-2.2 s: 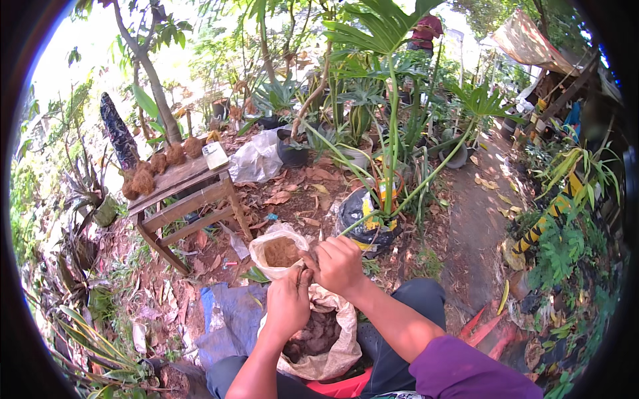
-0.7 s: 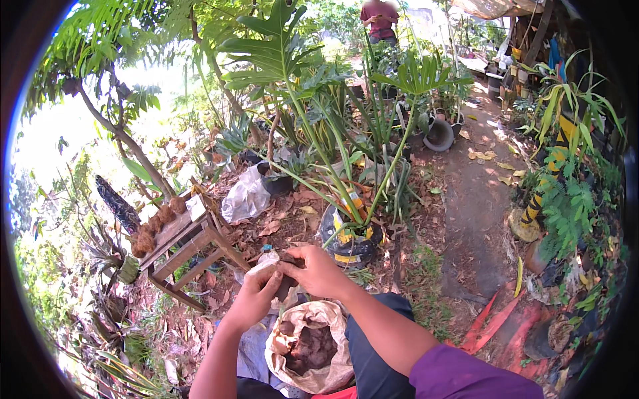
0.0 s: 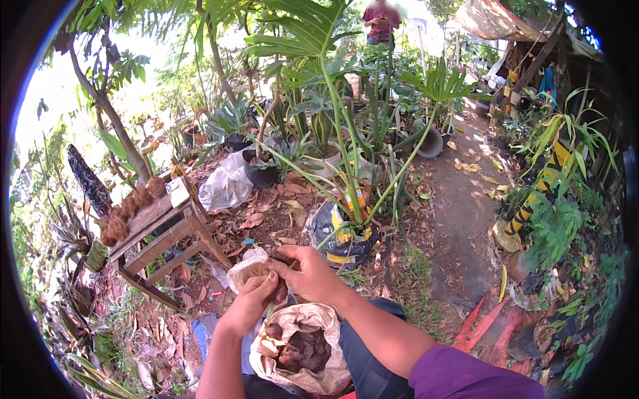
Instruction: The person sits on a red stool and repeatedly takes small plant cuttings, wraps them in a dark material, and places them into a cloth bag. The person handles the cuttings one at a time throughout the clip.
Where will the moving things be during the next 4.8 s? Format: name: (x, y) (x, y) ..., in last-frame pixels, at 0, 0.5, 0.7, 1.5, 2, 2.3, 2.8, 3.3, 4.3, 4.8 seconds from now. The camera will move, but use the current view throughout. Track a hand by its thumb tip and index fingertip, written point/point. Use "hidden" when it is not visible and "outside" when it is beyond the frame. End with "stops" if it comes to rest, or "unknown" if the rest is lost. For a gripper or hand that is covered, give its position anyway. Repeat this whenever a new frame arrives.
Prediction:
dark brown lump of clay: (281, 279) (275, 273) (275, 274) (268, 276) (268, 268) (263, 274) (254, 274) (265, 282) (263, 278) (259, 286)
left hand: (272, 271)/(282, 290) (277, 266)/(285, 292) (276, 265)/(288, 289) (246, 255)/(285, 263) (251, 256)/(281, 258) (250, 255)/(290, 261) (243, 254)/(260, 262) (255, 261)/(265, 288) (262, 267)/(259, 263) (241, 259)/(249, 271)
right hand: (266, 263)/(267, 268) (269, 256)/(268, 266) (271, 262)/(265, 261) (273, 284)/(268, 262) (263, 277)/(270, 281) (257, 280)/(271, 294) (272, 261)/(288, 282) (270, 263)/(270, 290) (267, 268)/(280, 282) (259, 275)/(270, 295)

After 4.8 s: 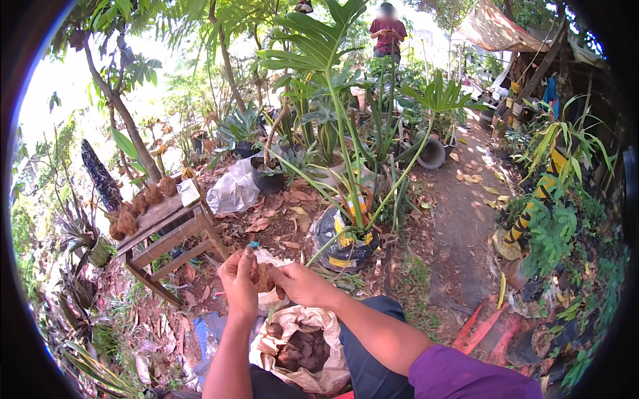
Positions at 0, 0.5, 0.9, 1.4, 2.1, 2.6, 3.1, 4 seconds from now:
dark brown lump of clay: (264, 277) (274, 266) (276, 268) (282, 272) (271, 268) (262, 263) (273, 273) (265, 280)
left hand: (249, 250)/(256, 263) (275, 266)/(273, 242) (267, 255)/(271, 245) (276, 259)/(285, 251) (260, 252)/(277, 260) (256, 255)/(261, 262) (267, 256)/(272, 285) (261, 259)/(269, 272)
right hand: (265, 267)/(273, 288) (270, 252)/(268, 278) (275, 250)/(269, 270) (277, 249)/(269, 268) (272, 257)/(276, 278) (271, 246)/(286, 271) (271, 255)/(270, 277) (260, 257)/(269, 278)

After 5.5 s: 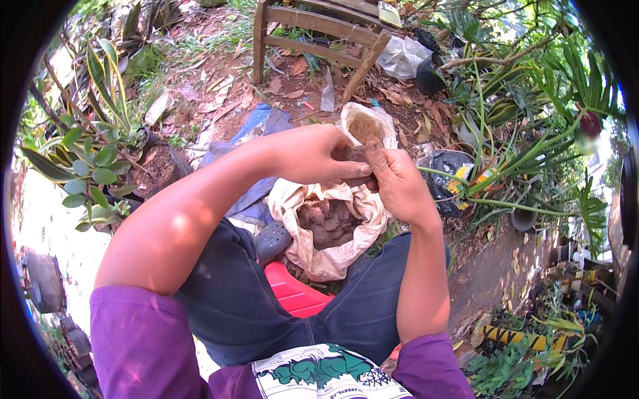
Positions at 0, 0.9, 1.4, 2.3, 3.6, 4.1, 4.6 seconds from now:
dark brown lump of clay: (359, 165) (341, 108) (322, 118) (373, 143) (412, 144) (417, 133) (411, 112)
green plant cutting with soil ball: hidden (330, 179) (329, 181) (467, 150) (462, 142) (456, 147) (432, 142)
left hand: (362, 173)/(336, 171) (344, 119)/(325, 116) (323, 122)/(314, 123) (380, 149)/(370, 144) (416, 151)/(412, 144) (422, 129)/(415, 122) (417, 116)/(414, 110)
right hand: (370, 144)/(354, 174) (335, 171)/(339, 178) (332, 175)/(333, 176) (489, 140)/(479, 137) (474, 127)/(469, 127) (465, 120)/(455, 128) (431, 117)/(427, 117)

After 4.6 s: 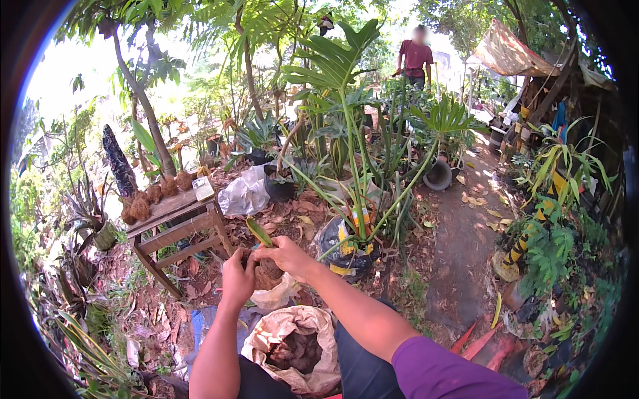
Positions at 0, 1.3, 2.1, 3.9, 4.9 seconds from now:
green plant cutting with soil ball: (269, 265) (268, 264) (269, 263) (275, 252) (275, 251)
left hand: (251, 257)/(249, 254) (253, 250)/(252, 274) (255, 254)/(257, 269) (279, 264)/(256, 245) (278, 262)/(262, 245)
right hand: (253, 254)/(254, 254) (253, 244)/(252, 249) (254, 245)/(254, 253) (271, 227)/(265, 234) (271, 231)/(266, 236)

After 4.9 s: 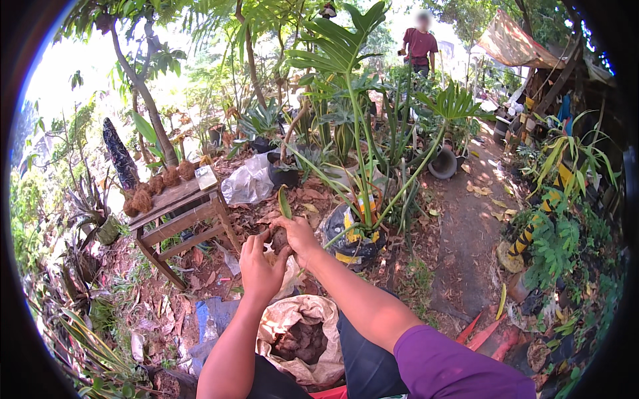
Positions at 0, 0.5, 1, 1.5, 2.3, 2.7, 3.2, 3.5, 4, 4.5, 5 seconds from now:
green plant cutting with soil ball: (281, 239) (278, 233) (280, 234) (284, 227) (284, 226) (247, 236) (279, 236) (281, 233) (273, 238) (247, 232) (289, 225)
left hand: (283, 250)/(267, 233) (275, 244)/(261, 226) (278, 246)/(266, 243) (280, 237)/(265, 230) (278, 226)/(261, 214) (250, 221)/(252, 224) (268, 220)/(276, 223) (270, 222)/(278, 218) (261, 226)/(275, 229) (236, 224)/(238, 233) (286, 236)/(280, 217)
right hand: (275, 218)/(271, 224) (276, 213)/(268, 216) (277, 210)/(273, 218) (283, 205)/(276, 209) (291, 202)/(281, 210) (256, 214)/(248, 212) (279, 202)/(261, 201) (284, 199)/(274, 192) (265, 213)/(262, 202) (253, 214)/(244, 217) (294, 197)/(285, 210)

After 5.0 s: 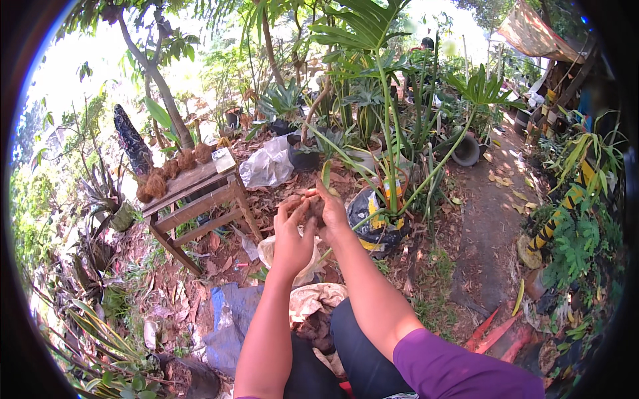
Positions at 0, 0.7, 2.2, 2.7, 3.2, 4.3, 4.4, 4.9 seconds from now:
green plant cutting with soil ball: (313, 210) (309, 210) (258, 216) (286, 220) (290, 217) (299, 212) (301, 213) (284, 218)
left hand: (311, 222)/(304, 202) (317, 222)/(298, 194) (267, 206)/(257, 201) (297, 214)/(276, 192) (295, 210)/(280, 191) (314, 203)/(294, 197) (315, 205)/(300, 197) (278, 200)/(286, 203)
right hand: (319, 180)/(309, 194) (323, 180)/(288, 188) (273, 206)/(266, 206) (293, 194)/(274, 198) (296, 188)/(274, 194) (324, 178)/(291, 175) (332, 177)/(297, 172) (284, 194)/(276, 186)

